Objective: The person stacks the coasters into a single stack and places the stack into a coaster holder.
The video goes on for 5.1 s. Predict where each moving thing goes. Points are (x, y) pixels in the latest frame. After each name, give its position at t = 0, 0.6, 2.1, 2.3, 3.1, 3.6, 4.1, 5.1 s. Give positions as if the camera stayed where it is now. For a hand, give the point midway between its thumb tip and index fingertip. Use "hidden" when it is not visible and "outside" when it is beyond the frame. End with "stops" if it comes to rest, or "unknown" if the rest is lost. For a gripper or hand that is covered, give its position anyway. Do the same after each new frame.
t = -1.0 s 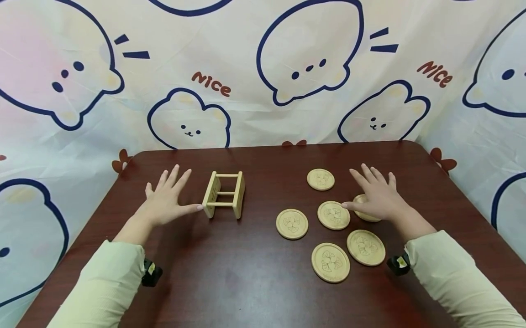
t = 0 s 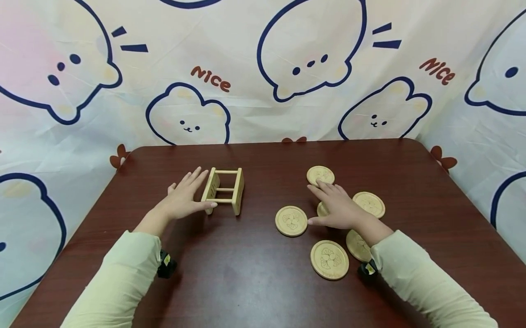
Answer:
round wooden coaster: (291, 220) (291, 220) (290, 222) (290, 221) (292, 209) stops
right hand: (303, 203) (289, 213) (282, 221) (284, 220) (285, 209) (285, 208) (287, 207) (308, 206)

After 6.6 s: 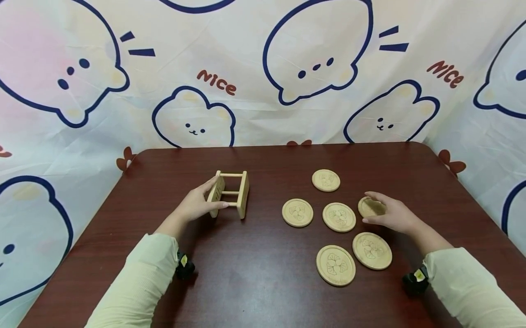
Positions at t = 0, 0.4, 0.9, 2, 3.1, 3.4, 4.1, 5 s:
round wooden coaster: (373, 209) (373, 208) (374, 210) (374, 210) (364, 203) (358, 202) (333, 198) (314, 199)
right hand: (359, 206) (362, 205) (364, 208) (364, 209) (356, 202) (350, 200) (325, 196) (307, 200)

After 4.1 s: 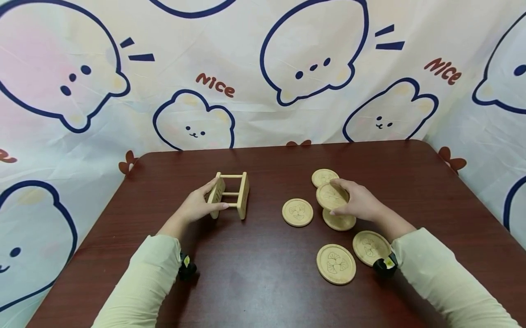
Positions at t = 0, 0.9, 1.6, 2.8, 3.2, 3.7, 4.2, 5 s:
round wooden coaster: (332, 197) (313, 198) (302, 205) hidden (296, 210) stops
right hand: (325, 195) (306, 199) (295, 205) unknown

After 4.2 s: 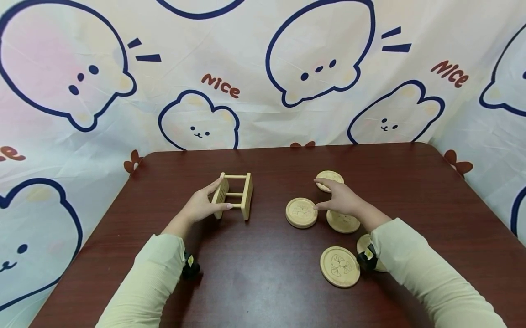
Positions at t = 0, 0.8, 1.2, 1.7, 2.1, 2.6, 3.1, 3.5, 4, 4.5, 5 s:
round wooden coaster: (330, 179) (330, 179) (329, 181) (329, 181) (328, 181) (328, 180) (328, 180) (327, 178) (323, 182) (316, 187) (312, 194)
right hand: (309, 193) (325, 183) (325, 180) (325, 179) (323, 178) (321, 179) (321, 179) (320, 177) (316, 180) (308, 186) (304, 192)

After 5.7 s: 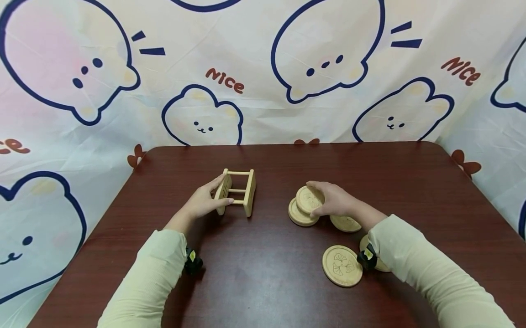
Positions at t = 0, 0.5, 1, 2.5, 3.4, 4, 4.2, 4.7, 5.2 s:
round wooden coaster: (310, 200) (305, 205) stops
right hand: (303, 198) (299, 204) (296, 206) (304, 200) (323, 203) unknown

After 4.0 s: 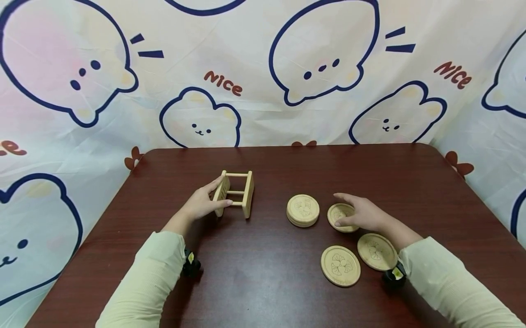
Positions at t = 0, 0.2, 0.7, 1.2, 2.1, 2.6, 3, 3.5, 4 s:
round wooden coaster: (343, 218) (343, 218) (344, 218) (345, 218) (343, 218) (339, 215) (333, 211) (324, 208) (315, 207)

